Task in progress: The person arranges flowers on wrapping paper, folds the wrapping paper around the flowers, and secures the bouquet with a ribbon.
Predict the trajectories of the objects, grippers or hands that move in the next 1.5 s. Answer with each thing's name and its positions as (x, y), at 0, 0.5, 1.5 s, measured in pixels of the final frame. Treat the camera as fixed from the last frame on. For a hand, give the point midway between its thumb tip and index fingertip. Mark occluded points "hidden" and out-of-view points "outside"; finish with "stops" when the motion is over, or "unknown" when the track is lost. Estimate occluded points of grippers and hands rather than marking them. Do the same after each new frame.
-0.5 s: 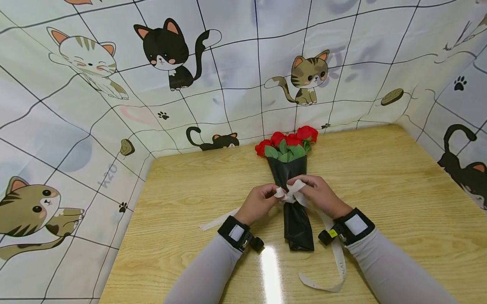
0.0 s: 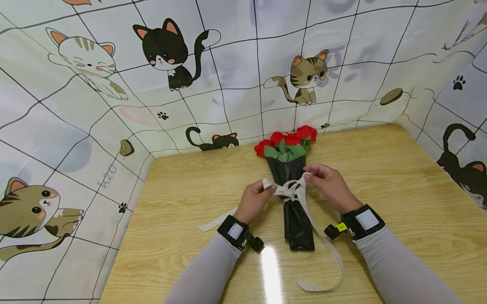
white ribbon: (290, 191) (288, 190) (280, 193)
left hand: (280, 188) (270, 189) (261, 194)
right hand: (307, 172) (326, 181) (345, 183)

